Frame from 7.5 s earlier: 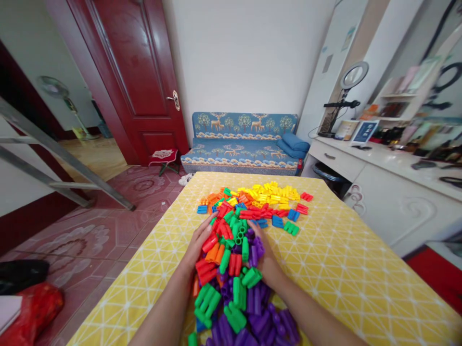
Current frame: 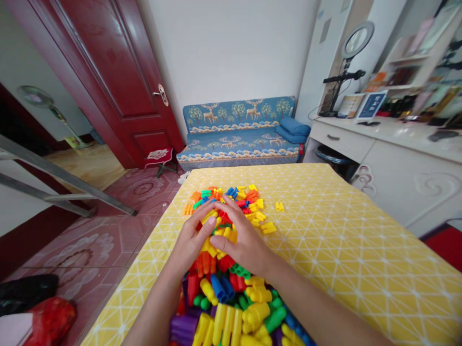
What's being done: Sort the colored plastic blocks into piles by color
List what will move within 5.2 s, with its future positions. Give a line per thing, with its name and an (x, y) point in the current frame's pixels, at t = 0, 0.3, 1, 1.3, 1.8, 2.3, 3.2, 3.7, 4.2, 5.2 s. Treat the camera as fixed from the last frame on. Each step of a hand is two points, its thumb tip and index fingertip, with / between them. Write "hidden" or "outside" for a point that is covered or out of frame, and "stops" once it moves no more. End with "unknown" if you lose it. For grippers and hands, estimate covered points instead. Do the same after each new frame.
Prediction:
pile of colorful plastic blocks: (231, 271) (229, 268) (230, 264) (230, 270) (226, 285) (232, 283) (215, 278) (228, 276) (242, 271) (240, 261)
left hand: (214, 217)/(218, 203) (192, 211)/(198, 201) (206, 223)/(202, 210) (214, 229)/(214, 213) (211, 250)/(220, 224) (166, 302)/(162, 268) unknown
right hand: (212, 239)/(216, 204) (259, 210)/(250, 201) (244, 202)/(239, 197) (234, 213)/(229, 204) (279, 331)/(271, 264) outside/(317, 286) (243, 241)/(244, 211) (250, 223)/(248, 214) (262, 220)/(259, 209) (270, 212)/(267, 201)

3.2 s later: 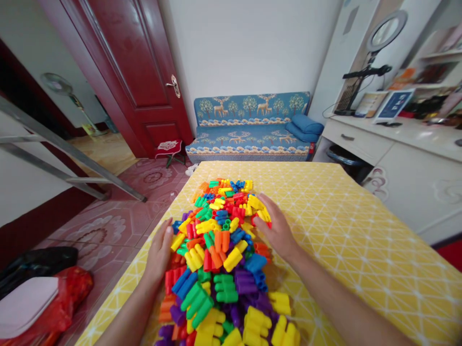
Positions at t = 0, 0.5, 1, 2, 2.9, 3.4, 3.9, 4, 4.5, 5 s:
pile of colorful plastic blocks: (222, 259) (233, 261) (247, 257) (245, 249) (253, 252) (251, 244) (249, 246) (247, 246) (250, 245) (253, 248)
right hand: (250, 230)/(252, 202) (257, 215)/(255, 207) (269, 213)/(266, 203) (277, 206)/(274, 196) (275, 208)/(266, 204) (277, 206)/(266, 204) stops

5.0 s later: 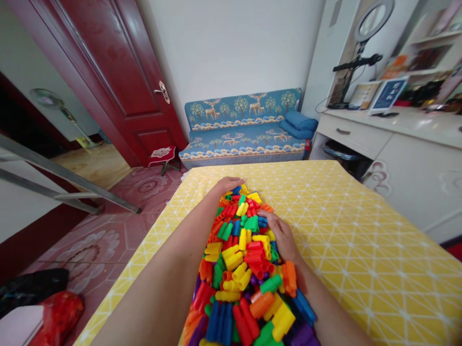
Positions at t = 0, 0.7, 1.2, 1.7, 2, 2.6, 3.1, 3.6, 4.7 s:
pile of colorful plastic blocks: (245, 264) (242, 269) (239, 270) (239, 273) (239, 270) (239, 277) (239, 281) (231, 277) (233, 288)
left hand: (248, 184)/(242, 185) (233, 193)/(235, 196) (222, 215)/(228, 202) (203, 209)/(203, 203) (199, 215)/(201, 210) (197, 214)/(202, 210) (200, 233)/(202, 220) (204, 215)/(207, 204) outside
right hand: (269, 216)/(258, 213) (266, 217)/(258, 214) (264, 220)/(258, 214) (268, 218)/(260, 214) (284, 208)/(277, 203) (272, 202)/(262, 200) (279, 258)/(284, 231) (245, 233)/(251, 212) unknown

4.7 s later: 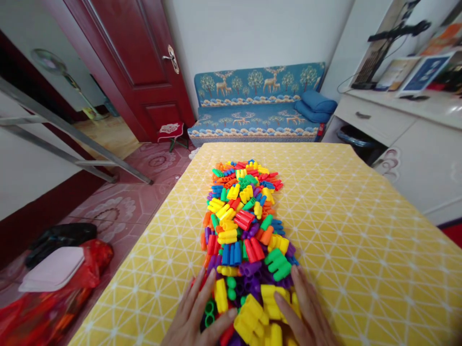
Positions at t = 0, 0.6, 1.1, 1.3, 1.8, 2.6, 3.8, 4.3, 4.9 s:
small blue plastic block: hidden hidden hidden hidden hidden hidden (319, 183) (339, 173) (337, 173)
red three-tube plastic block: hidden hidden (250, 208) (243, 215) (244, 215) (243, 220) stops
left hand: (219, 332)/(233, 312) (227, 205)/(221, 180) (211, 189)/(214, 182) (208, 189)/(211, 181) (210, 190)/(212, 181) (227, 192)/(230, 187) (216, 189)/(221, 184) stops

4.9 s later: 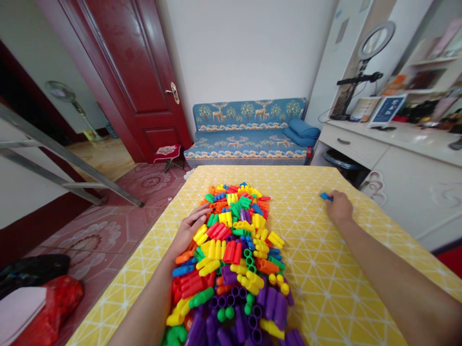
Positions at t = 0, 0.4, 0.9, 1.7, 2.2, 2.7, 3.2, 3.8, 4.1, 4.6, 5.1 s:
small blue plastic block: (326, 197) (260, 232) (257, 244) (259, 239) (264, 235) (267, 234) (331, 222) (333, 195) stops
right hand: (326, 199)/(326, 198) (266, 232)/(263, 224) (264, 234)/(261, 225) (263, 237)/(261, 222) (269, 229)/(268, 223) (271, 228)/(272, 222) (328, 223)/(333, 212) (318, 202)/(329, 194) (316, 200)/(328, 192) (312, 207)/(326, 199) (271, 216)/(272, 204)

